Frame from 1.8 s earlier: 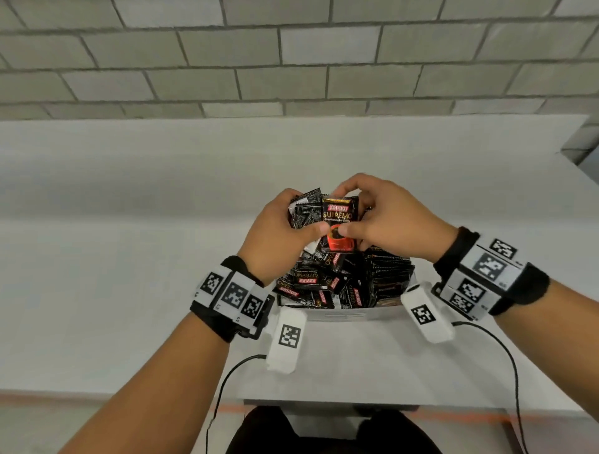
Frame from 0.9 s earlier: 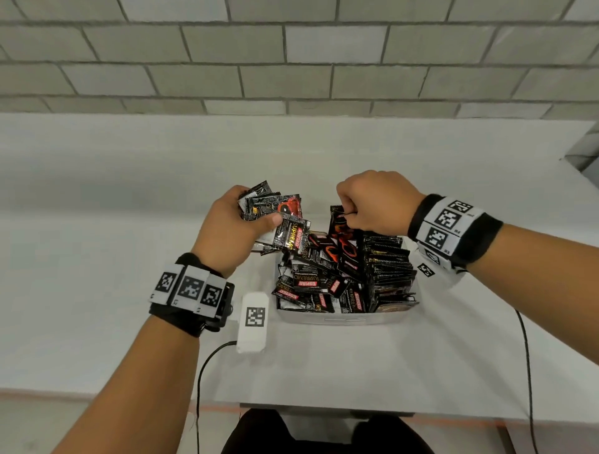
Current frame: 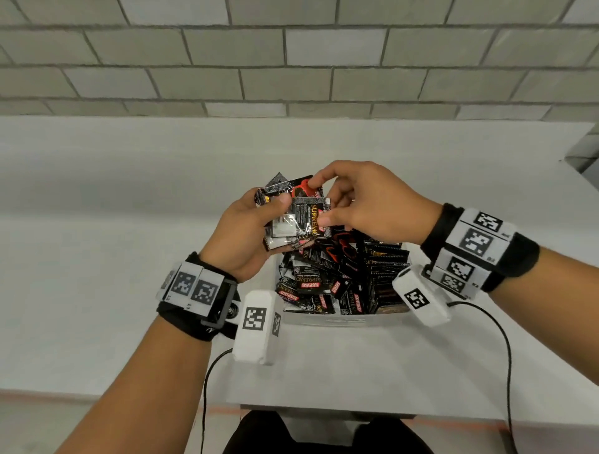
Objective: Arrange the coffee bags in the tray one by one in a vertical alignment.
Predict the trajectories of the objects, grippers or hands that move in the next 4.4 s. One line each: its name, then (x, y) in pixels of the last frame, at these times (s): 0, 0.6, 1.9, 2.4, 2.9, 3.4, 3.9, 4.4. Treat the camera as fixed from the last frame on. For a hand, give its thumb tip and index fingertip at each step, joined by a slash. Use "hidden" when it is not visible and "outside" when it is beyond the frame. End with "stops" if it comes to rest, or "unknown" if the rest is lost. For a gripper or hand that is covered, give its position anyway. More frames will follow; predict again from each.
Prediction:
bunch of black coffee bags: (288, 210) (301, 245) (280, 223) (281, 222) (284, 218) (303, 210) (299, 239) (324, 273)
black and red coffee bag: (307, 218) (323, 222) (344, 225) (342, 231) (343, 227) hidden hidden hidden
black and red coffee bag: hidden (307, 258) (287, 240) (288, 238) (290, 234) (312, 232) (364, 199) (348, 225)
black and red coffee bag: hidden hidden hidden hidden hidden hidden (308, 235) (336, 276)
left hand: (289, 201)/(288, 196) (301, 229)/(310, 218) (275, 222)/(273, 210) (276, 220)/(274, 208) (279, 216)/(276, 205) (301, 212)/(300, 203) (294, 233)/(298, 228) (328, 274)/(342, 260)
right hand: (319, 224)/(313, 189) (344, 214)/(332, 203) (355, 214)/(353, 211) (350, 230)/(354, 222) (351, 213)/(348, 208) (321, 234)/(328, 195) (385, 175)/(365, 174) (352, 218)/(355, 207)

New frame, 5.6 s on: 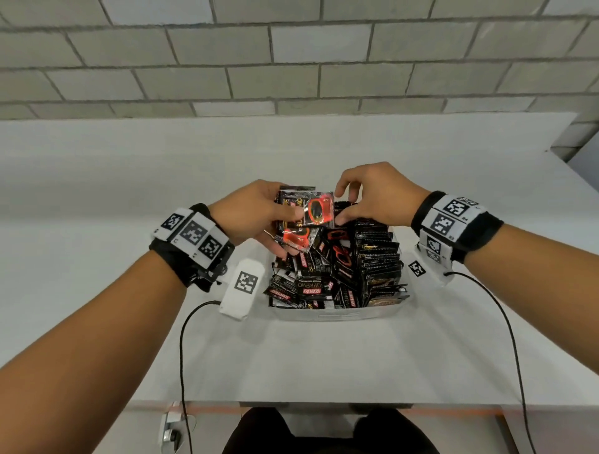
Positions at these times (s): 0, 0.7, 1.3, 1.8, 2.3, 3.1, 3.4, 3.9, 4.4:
bunch of black coffee bags: (302, 217) (294, 196) (312, 252) (320, 278) (320, 284) (321, 263) (312, 215) (300, 207) (260, 215)
black and red coffee bag: (309, 210) (336, 208) (343, 204) (338, 216) (337, 220) hidden hidden hidden hidden
black and red coffee bag: hidden (304, 190) (311, 260) (321, 282) (319, 286) (322, 266) (316, 225) (321, 222) (340, 228)
black and red coffee bag: hidden hidden hidden hidden hidden hidden (316, 196) (310, 199) (269, 212)
left hand: (304, 214)/(308, 209) (301, 208)/(302, 196) (313, 259)/(321, 252) (318, 271)/(317, 268) (316, 273)/(316, 267) (328, 262)/(344, 257) (306, 227)/(315, 220) (305, 208)/(316, 216) (259, 206)/(268, 211)
right hand: (334, 224)/(339, 199) (343, 217)/(334, 193) (348, 195)/(343, 198) (344, 217)/(344, 214) (344, 224)/(342, 214) (339, 225)/(346, 214) (341, 188)/(347, 197) (341, 219)/(331, 204) (348, 216)/(348, 210)

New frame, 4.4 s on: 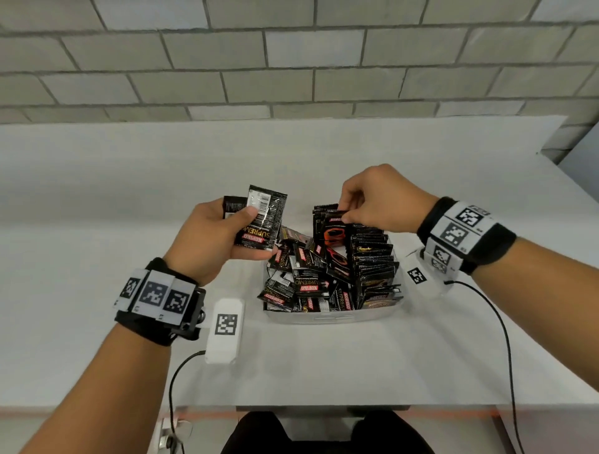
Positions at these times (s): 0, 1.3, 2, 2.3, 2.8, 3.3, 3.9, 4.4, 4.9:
bunch of black coffee bags: (255, 218) (287, 217) (275, 206) hidden hidden hidden hidden hidden hidden
black and red coffee bag: (264, 215) (312, 206) (317, 199) (336, 226) (331, 235) hidden hidden hidden hidden
black and red coffee bag: (241, 221) (287, 218) (275, 206) (272, 219) (280, 198) (292, 212) (334, 222) (331, 226) (329, 231)
left hand: (254, 210)/(263, 214) (282, 196)/(300, 210) (287, 216)/(287, 204) (260, 224)/(254, 220) (267, 221)/(255, 221) (281, 226)/(292, 214) (315, 248)/(315, 246) (332, 295)/(334, 248) (326, 303)/(334, 261)
right hand: (343, 219)/(343, 212) (324, 209)/(312, 201) (325, 197)/(326, 182) (343, 220)/(345, 214) (336, 236)/(338, 218) (329, 213)/(333, 213) (340, 221)/(347, 217) (335, 240)/(336, 221) (340, 227)/(333, 223)

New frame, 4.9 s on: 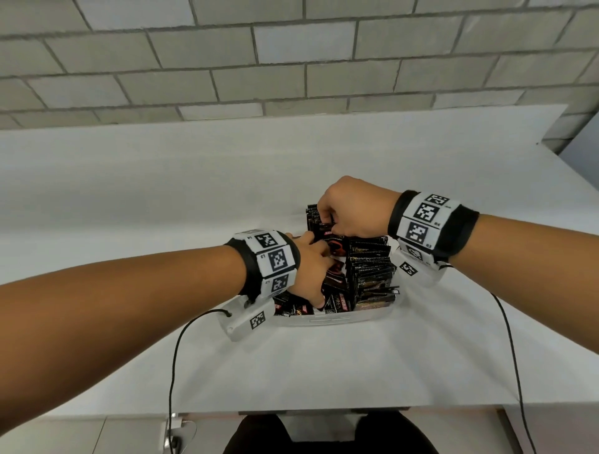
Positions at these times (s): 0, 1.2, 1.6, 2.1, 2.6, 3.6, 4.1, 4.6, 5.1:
bunch of black coffee bags: hidden hidden (330, 272) (320, 284) (313, 278) (300, 215) (261, 224) (246, 257) (262, 250)
black and red coffee bag: hidden hidden hidden (324, 283) (323, 275) (294, 207) (253, 215) (239, 248) (251, 234)
left hand: (323, 304)/(330, 260) (320, 302)/(324, 263) (318, 299)/(332, 254) (324, 286)/(326, 258) (323, 284)/(331, 259) (308, 221)/(302, 208) (269, 227)/(260, 216) (254, 253)/(251, 243) (274, 242)/(265, 231)
right hand: (334, 226)/(327, 223) (330, 232)/(333, 219) (329, 234)/(337, 221) (330, 235)/(336, 221) (332, 232)/(335, 222) (332, 205)/(345, 214) (378, 302)/(374, 289) (357, 295)/(346, 297) (352, 297)/(338, 274)

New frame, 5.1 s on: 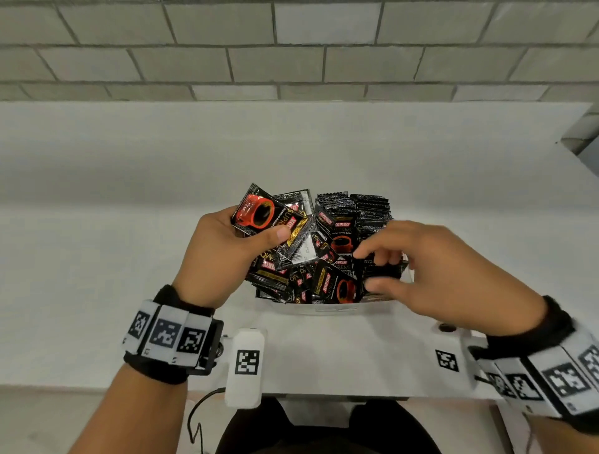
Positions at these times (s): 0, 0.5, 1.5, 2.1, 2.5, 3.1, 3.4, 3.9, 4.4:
bunch of black coffee bags: (278, 234) (301, 252) (311, 257) (307, 262) (299, 240) (272, 247) (276, 248) (280, 248) (297, 256)
black and red coffee bag: (268, 217) (308, 229) (346, 224) (341, 234) hidden hidden hidden hidden hidden
black and red coffee bag: hidden hidden hidden hidden hidden (313, 208) (313, 214) (319, 202) (342, 234)
left hand: (292, 227)/(281, 216) (311, 240)/(308, 219) (310, 261)/(340, 254) (309, 265)/(325, 265) (316, 237)/(319, 232) (273, 243)/(287, 233) (277, 247)/(295, 233) (285, 246)/(307, 240) (300, 259)/(321, 250)
right hand: (367, 287)/(355, 262) (322, 254)/(334, 216) (353, 211)/(351, 201) (346, 221)/(342, 217) (339, 229)/(347, 207) (309, 215)/(314, 200) (307, 195)/(306, 194) (334, 191)/(326, 173) (356, 219)/(347, 215)

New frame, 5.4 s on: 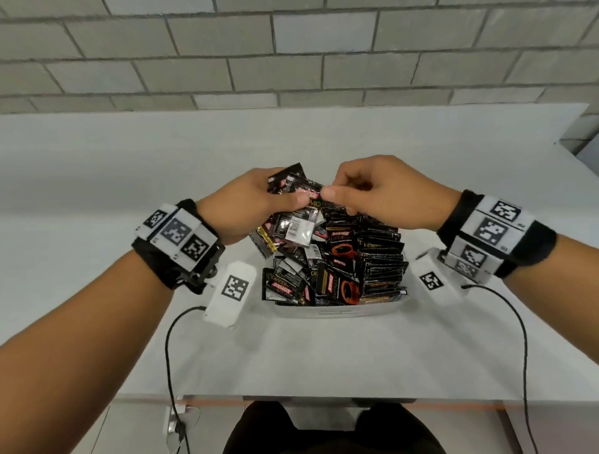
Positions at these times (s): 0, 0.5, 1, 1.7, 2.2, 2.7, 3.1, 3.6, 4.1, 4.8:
bunch of black coffee bags: (290, 213) (285, 231) (291, 224) (310, 252) (329, 280) (329, 264) (307, 234) (308, 228) (291, 228) (331, 284)
black and red coffee bag: (305, 198) (344, 187) (329, 235) (346, 249) hidden hidden hidden hidden hidden hidden
black and red coffee bag: hidden (288, 208) (293, 203) (312, 252) (323, 259) (334, 265) (326, 213) (325, 231) (343, 222) (347, 243)
left hand: (308, 198)/(312, 196) (291, 205)/(301, 209) (311, 219)/(305, 205) (314, 262)/(333, 244) (326, 286)/(322, 277) (335, 276)/(334, 266) (331, 222)/(333, 215) (315, 219)/(326, 207) (308, 223)/(305, 220) (328, 292)/(319, 282)
right hand: (321, 194)/(337, 201) (359, 174)/(360, 166) (333, 231)/(337, 205) (346, 233)/(349, 230) (357, 239)/(350, 230) (351, 247)/(352, 219) (335, 228)/(339, 203) (322, 247)/(319, 225) (350, 220)/(350, 196) (346, 236)/(349, 230)

